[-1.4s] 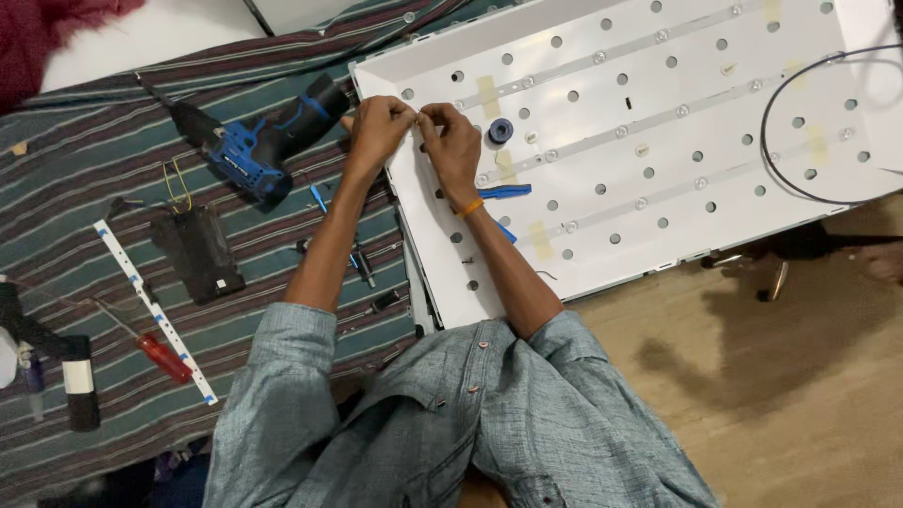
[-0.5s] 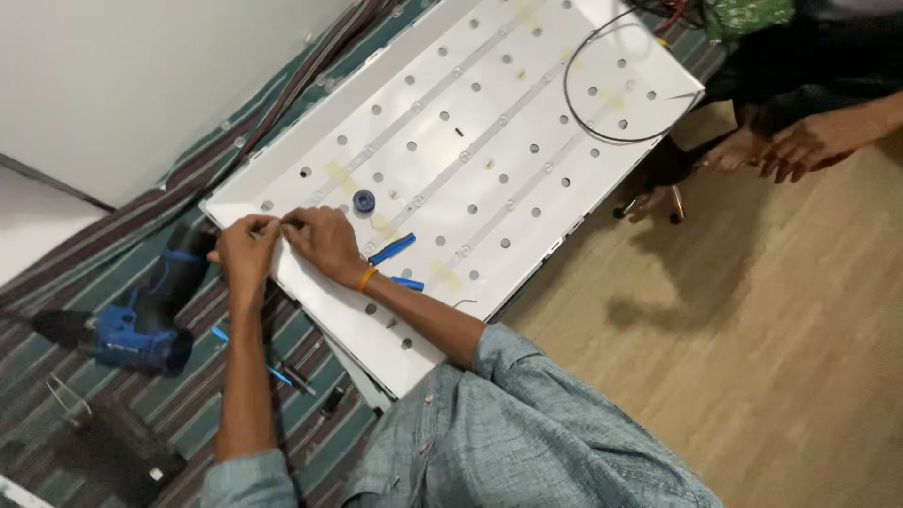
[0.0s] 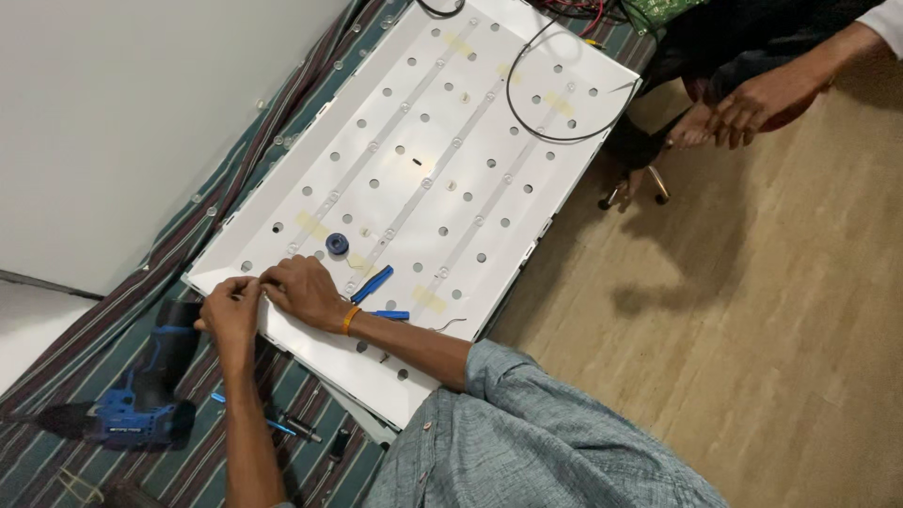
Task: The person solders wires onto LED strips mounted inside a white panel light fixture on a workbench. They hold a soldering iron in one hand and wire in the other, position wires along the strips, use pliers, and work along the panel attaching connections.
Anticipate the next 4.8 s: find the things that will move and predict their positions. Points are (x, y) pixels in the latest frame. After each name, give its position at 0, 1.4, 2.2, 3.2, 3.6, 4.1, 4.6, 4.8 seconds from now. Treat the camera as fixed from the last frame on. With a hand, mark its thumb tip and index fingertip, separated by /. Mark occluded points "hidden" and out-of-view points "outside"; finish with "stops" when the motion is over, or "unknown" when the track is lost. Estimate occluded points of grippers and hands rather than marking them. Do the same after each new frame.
left hand: (259, 275)/(251, 276) (262, 268)/(257, 270) (252, 273)/(251, 270) (249, 286)/(247, 273) (252, 285)/(246, 279) (254, 291)/(251, 278) (249, 292)/(249, 281) (245, 296)/(251, 278)
right hand: (264, 288)/(265, 280) (266, 278)/(259, 263) (272, 275)/(268, 271) (254, 283)/(252, 276) stops

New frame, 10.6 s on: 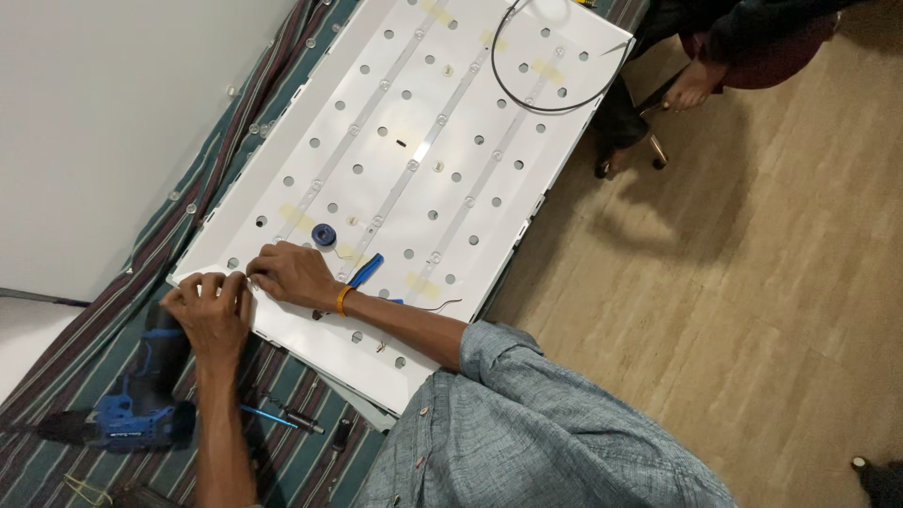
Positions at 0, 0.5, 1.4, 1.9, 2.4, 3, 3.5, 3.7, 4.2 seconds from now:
thin red and black wire: (442, 303) (443, 304) (457, 295) (457, 291) (301, 293) (386, 277) (388, 277) (337, 284) (352, 279)
left hand: (244, 284)/(240, 276) (250, 269)/(241, 272) (255, 280)/(247, 279) (266, 270)/(259, 265) (263, 272)/(254, 272) (262, 275)/(251, 275) (258, 270)/(250, 271) (261, 272)/(253, 272) (263, 267)/(257, 269)
right hand: (251, 277)/(249, 271) (249, 279)/(246, 273) (264, 267)/(263, 261) (281, 259)/(271, 258) (251, 269)/(251, 259) (251, 265)/(258, 264) (263, 270)/(261, 261) (302, 220)/(295, 213) (348, 236)/(314, 223)

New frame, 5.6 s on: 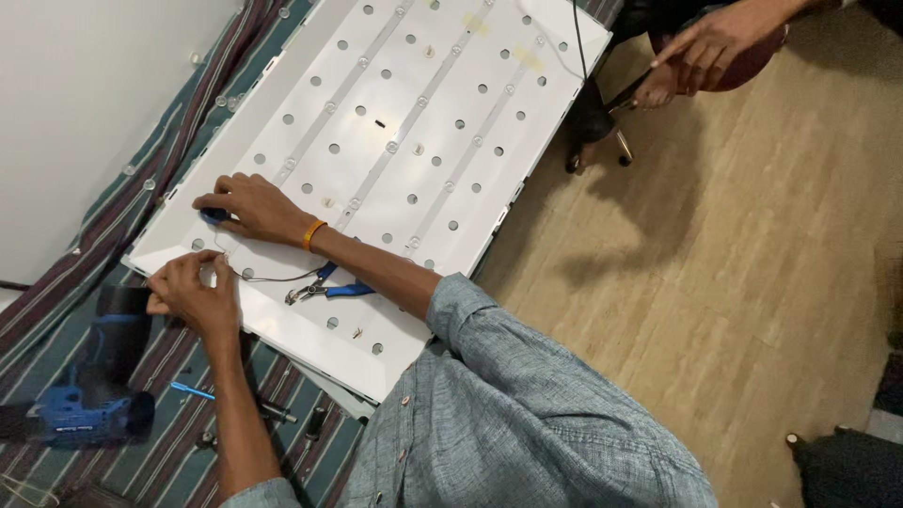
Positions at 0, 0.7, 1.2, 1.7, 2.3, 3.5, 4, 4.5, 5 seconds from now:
corded soldering iron: hidden hidden hidden outside (396, 110) hidden hidden outside (518, 5)
thin red and black wire: (293, 278) (326, 270) (334, 271) (332, 272) (327, 262) (337, 284) (335, 297) (335, 292) (337, 278)
left hand: (223, 260)/(217, 257) (225, 262)/(218, 261) (231, 262)/(226, 263) (230, 260)/(222, 261) (231, 253)/(224, 252) (232, 276)/(227, 277) (231, 286)/(226, 287) (231, 283)/(224, 281) (233, 272)/(225, 271)
right hand: (200, 224)/(175, 200) (433, 1)/outside unknown

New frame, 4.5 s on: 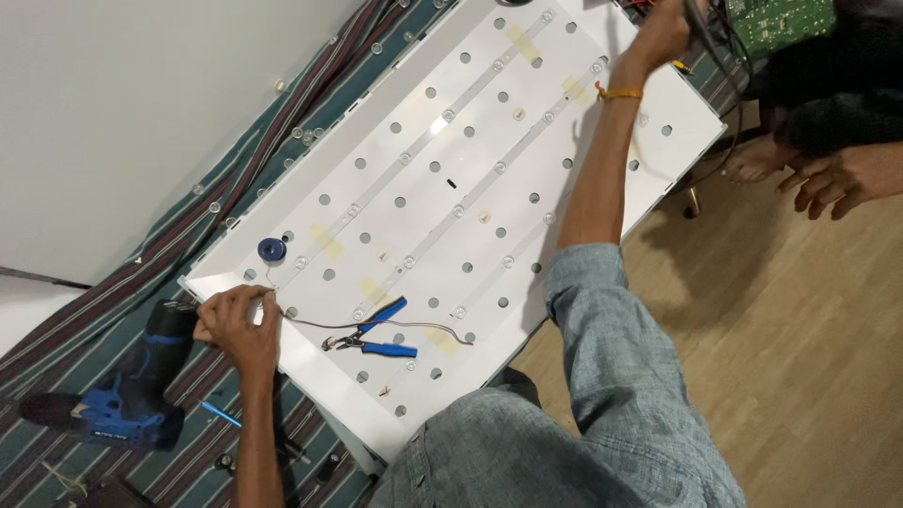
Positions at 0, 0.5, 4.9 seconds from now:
corded soldering iron: (696, 23) (632, 88) (351, 278)
thin red and black wire: (370, 322) (375, 309) (331, 314)
left hand: (275, 296)/(269, 293) (278, 286)/(271, 285) (280, 271)/(272, 270)
right hand: outside (661, 109)/(644, 112) (344, 281)/(341, 268)

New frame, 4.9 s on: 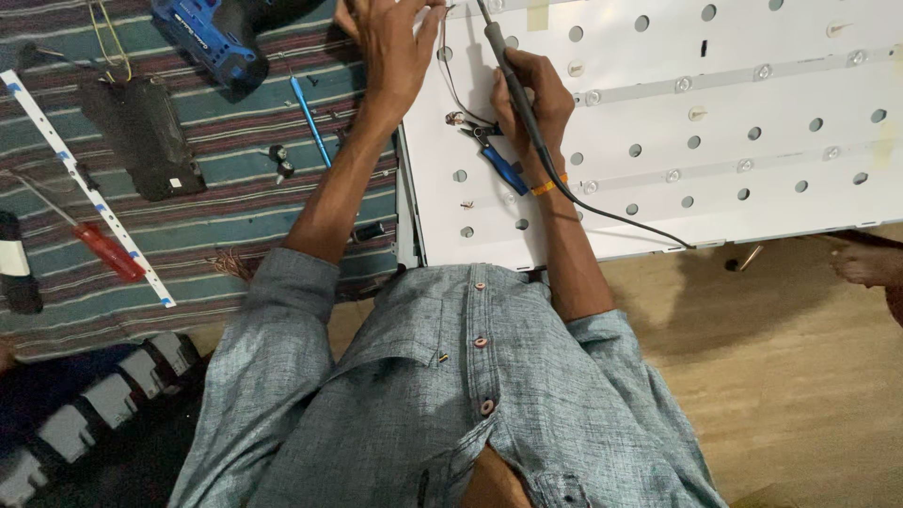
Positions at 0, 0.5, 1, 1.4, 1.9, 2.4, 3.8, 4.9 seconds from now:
corded soldering iron: (509, 73) (517, 41) (486, 21) outside (465, 6) outside (517, 45) (484, 87)
thin red and black wire: (454, 96) (451, 93) (445, 91) (447, 86) (441, 100) (438, 98) (433, 94) hidden
left hand: (443, 3)/outside (452, 11)/(452, 5) (448, 17)/(447, 9) (437, 15)/(450, 4) (433, 23)/outside (444, 17)/outside (444, 0)/outside unknown
right hand: (500, 70)/(511, 53) (504, 38)/(500, 29) (469, 23)/outside (455, 11)/outside (452, 12)/outside (454, 1)/outside (495, 54)/(505, 38) (477, 86)/(481, 60)

